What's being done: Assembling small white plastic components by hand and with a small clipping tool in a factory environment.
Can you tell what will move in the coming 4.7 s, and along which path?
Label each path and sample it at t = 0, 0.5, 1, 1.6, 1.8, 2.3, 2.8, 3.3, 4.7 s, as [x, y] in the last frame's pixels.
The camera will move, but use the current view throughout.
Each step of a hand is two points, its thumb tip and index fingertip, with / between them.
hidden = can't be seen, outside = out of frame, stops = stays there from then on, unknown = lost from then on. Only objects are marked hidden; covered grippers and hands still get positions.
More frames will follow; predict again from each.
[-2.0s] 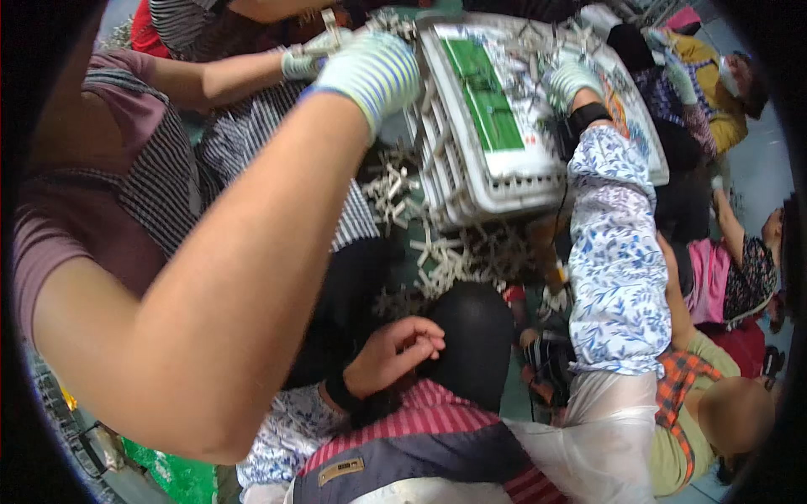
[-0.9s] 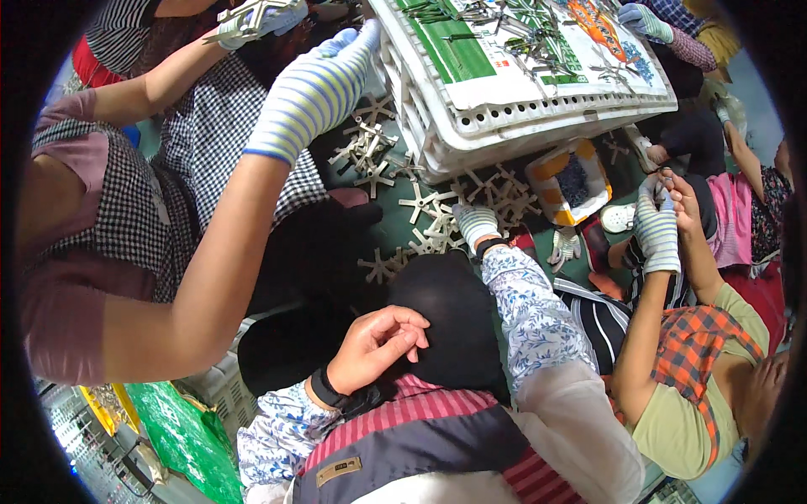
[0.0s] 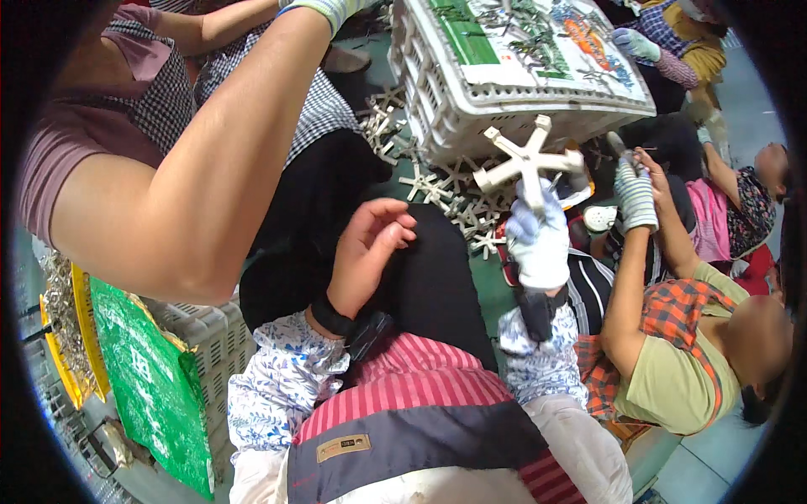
white five-armed plastic star: [530, 160] [382, 281] [406, 274] [409, 276] [411, 271] [409, 270] [407, 293] [412, 295] [426, 322]
slim metal hand tool: hidden hidden hidden hidden hidden hidden [485, 248] [479, 239] [456, 234]
left hand: [395, 225]/[402, 208] [434, 286]/[444, 248] [423, 257]/[435, 252] [430, 268]/[437, 256] [431, 264]/[439, 253] [431, 266]/[439, 254] [421, 290]/[423, 269] [420, 295]/[427, 271] [439, 279]/[451, 272]
right hand: [549, 192]/[533, 184] [437, 295]/[424, 281] [559, 92]/[557, 86] [554, 67]/[547, 53] [559, 60]/[556, 50] [496, 218]/[494, 204] [465, 282]/[461, 263] [456, 280]/[455, 239] [442, 278]/[437, 217]

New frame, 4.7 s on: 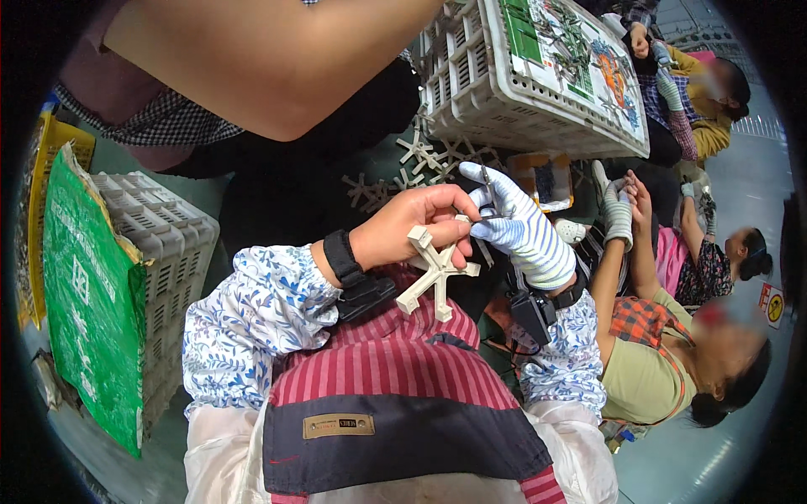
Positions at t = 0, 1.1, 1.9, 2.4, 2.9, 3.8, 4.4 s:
white five-armed plastic star: [440, 268] [439, 251] [439, 250] [434, 254] [422, 246] [453, 234] [419, 248]
slim metal hand tool: [488, 189] [496, 175] [488, 200] [483, 205] [463, 193] hidden hidden
V-shaped metal clip with blue screw: [483, 248] [476, 219] [477, 222] [473, 225] hidden hidden hidden
left hand: [466, 226]/[475, 223] [458, 201]/[470, 194] [458, 200]/[469, 196] [456, 206]/[466, 204] [446, 198]/[455, 191] [477, 207]/[471, 199] [448, 208]/[450, 203]
right hand: [472, 225]/[465, 172] [490, 196]/[482, 164] [528, 218]/[517, 182] [524, 220]/[510, 188] [509, 211]/[491, 194] [495, 205]/[490, 208] [477, 224]/[479, 219]

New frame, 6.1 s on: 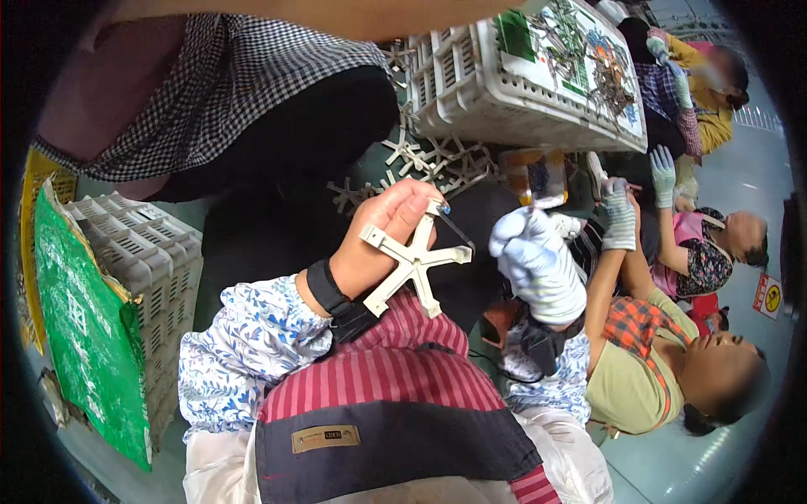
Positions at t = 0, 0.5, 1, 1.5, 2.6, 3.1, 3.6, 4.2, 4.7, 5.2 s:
white five-armed plastic star: [414, 261] [418, 268] [417, 269] [417, 269] [428, 310] [432, 313] [448, 316] [442, 312] stops
slim metal hand tool: hidden [510, 243] [510, 238] [510, 242] [488, 239] [490, 229] [491, 225] [490, 268] stops
V-shaped metal clip with blue screw: [454, 227] [462, 233] [464, 231] [464, 231] [435, 260] [428, 277] [422, 285] [423, 274] stops
V-shaped metal clip with blue screw: hidden [483, 301] [475, 296] [483, 307] [482, 310] [481, 297] [483, 288] [480, 283] stops
left hand: [421, 193]/[441, 207] [424, 202]/[443, 213] [427, 204]/[444, 211] [427, 205]/[442, 211] [453, 256]/[459, 248] [459, 271]/[473, 264] [461, 270]/[470, 259] stops
right hand: [516, 238]/[511, 222] [488, 272]/[483, 259] [480, 270]/[486, 256] [487, 275]/[484, 263] [475, 279]/[467, 224] [471, 274]/[471, 209] [473, 264]/[474, 205] [529, 287]/[516, 246] [520, 285]/[510, 242] [527, 282]/[516, 242]

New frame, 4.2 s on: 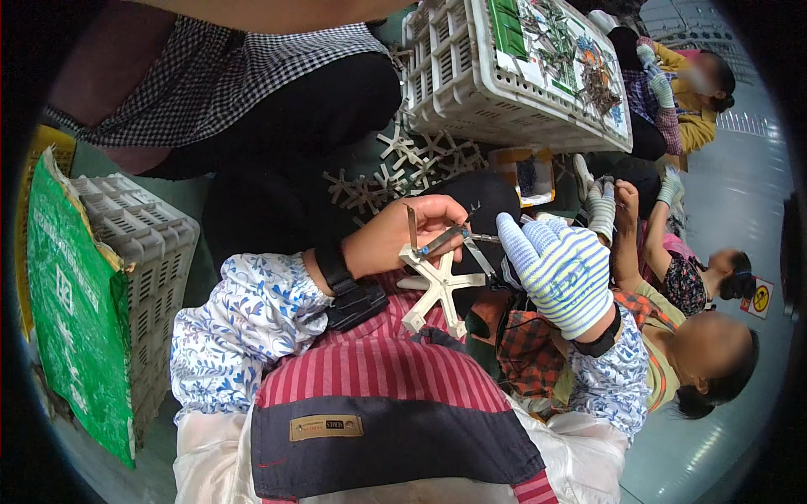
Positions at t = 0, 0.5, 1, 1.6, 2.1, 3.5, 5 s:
white five-armed plastic star: [441, 283] [437, 282] [439, 282] [436, 272] [428, 265] [436, 255] [424, 223]
slim metal hand tool: [488, 238] [481, 234] [485, 233] [474, 233] [464, 222] [480, 221] [513, 195]
V-shaped metal clip with blue screw: [422, 246] [422, 244] [424, 243] [455, 267] [461, 278] [466, 273] [390, 194]
V-shaped metal clip with blue screw: [478, 255] [475, 251] [478, 251] [471, 224] [463, 211] [467, 205] [451, 180]
left hand: [459, 241]/[461, 230] [457, 240]/[461, 230] [458, 242]/[464, 227] [447, 236]/[458, 220] [444, 228]/[450, 200] [441, 209]/[439, 202] [432, 177]/[442, 172]
right hand: [525, 257]/[512, 216] [517, 254]/[507, 211] [523, 251]/[512, 211] [507, 253]/[501, 223] [489, 233]/[490, 225] [490, 232]/[493, 220] [500, 223]/[495, 217]

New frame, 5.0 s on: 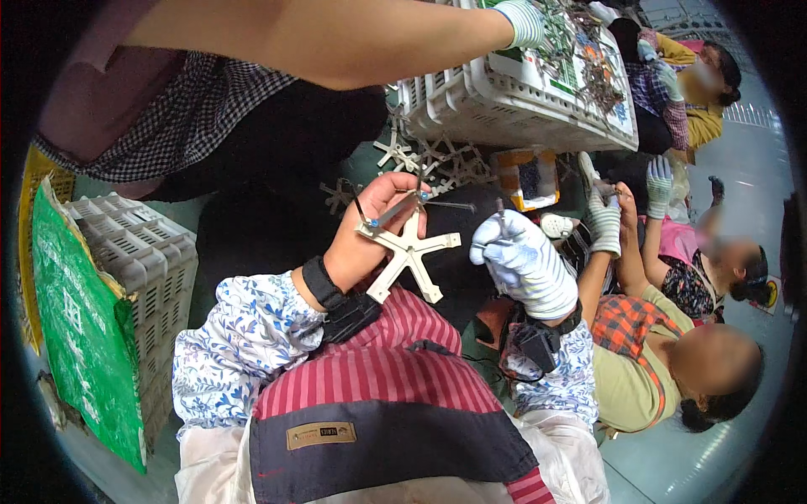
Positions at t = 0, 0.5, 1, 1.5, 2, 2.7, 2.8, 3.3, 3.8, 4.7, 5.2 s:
white five-armed plastic star: [407, 248] [408, 261] [406, 262] [410, 275] [412, 305] [414, 318] [416, 316] [422, 317] [425, 313] [426, 304] [424, 298]
slim metal hand tool: [502, 214] [480, 230] [474, 227] [453, 240] [459, 264] [451, 264] [450, 255] [453, 245] [470, 234] [455, 256] [452, 257]
V-shaped metal clip with blue screw: [372, 219] [378, 235] [386, 235] [394, 258] [376, 301] [397, 354] [406, 355] [416, 360] [417, 354] [439, 350] [439, 345]
V-shaped metal clip with blue screw: [435, 202] [439, 214] [440, 219] [438, 231] [431, 250] [426, 279] [428, 271] [420, 274] [407, 258] [423, 263] [422, 260]
V-shaped metal clip with blue screw: hidden [482, 293] [474, 290] [469, 294] [476, 307] [464, 312] [463, 306] [469, 292] [467, 279] [458, 264] [451, 236]
left hand: [414, 200]/[426, 192] [416, 205]/[432, 202] [415, 206]/[431, 200] [416, 218]/[432, 217] [445, 267]/[447, 259] [443, 293]/[459, 266] [446, 288]/[455, 262] [446, 283]/[452, 266] [442, 270]/[445, 261] [441, 265]/[443, 250] [439, 262]/[437, 243]
right hand: [488, 245]/[485, 237] [469, 258]/[460, 234] [463, 254]/[452, 226] [461, 259]/[445, 252] [459, 282]/[455, 284] [454, 280]/[454, 275] [454, 275]/[455, 272] [449, 270]/[452, 261] [487, 255]/[476, 233] [499, 277]/[490, 237] [497, 273]/[484, 236]

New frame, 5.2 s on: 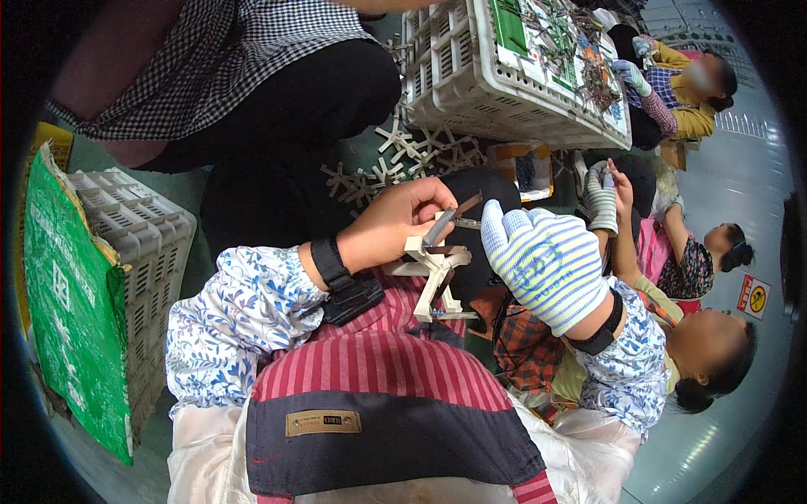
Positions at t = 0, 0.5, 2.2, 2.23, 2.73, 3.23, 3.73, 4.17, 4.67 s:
white five-armed plastic star: [438, 267] [438, 263] [436, 228] [437, 229] [430, 236] [442, 200] [463, 203] [418, 204] [416, 213]
slim metal hand tool: [469, 224] [473, 222] [460, 207] [460, 208] [453, 214] [509, 168] hidden hidden hidden
V-shaped metal clip with blue screw: [451, 315] [459, 310] [446, 264] [447, 265] [440, 272] [468, 246] [489, 256] [435, 256] [401, 252]
V-shaped metal clip with blue screw: [436, 229] [465, 266] [461, 254] [461, 255] [455, 260] [439, 255] [427, 252] [373, 239] [374, 203]
V-shaped metal clip with blue screw: [465, 207] [467, 208] [468, 191] [468, 192] [461, 194] [426, 173] [432, 167] [372, 159] [410, 169]
left hand: [454, 231]/[451, 214] [440, 222]/[446, 207] [436, 215]/[452, 188] [436, 215]/[452, 188] [429, 218]/[450, 198] [419, 182]/[425, 155] [431, 176]/[431, 141] [434, 224]/[445, 182] [441, 225]/[446, 209]
right hand: [511, 241]/[501, 204] [506, 240]/[500, 223] [492, 229]/[486, 214] [494, 230]/[488, 212] [472, 223]/[474, 216] [523, 194]/[524, 177] [493, 195]/[478, 186] [488, 189]/[475, 188] [535, 85]/[529, 59]

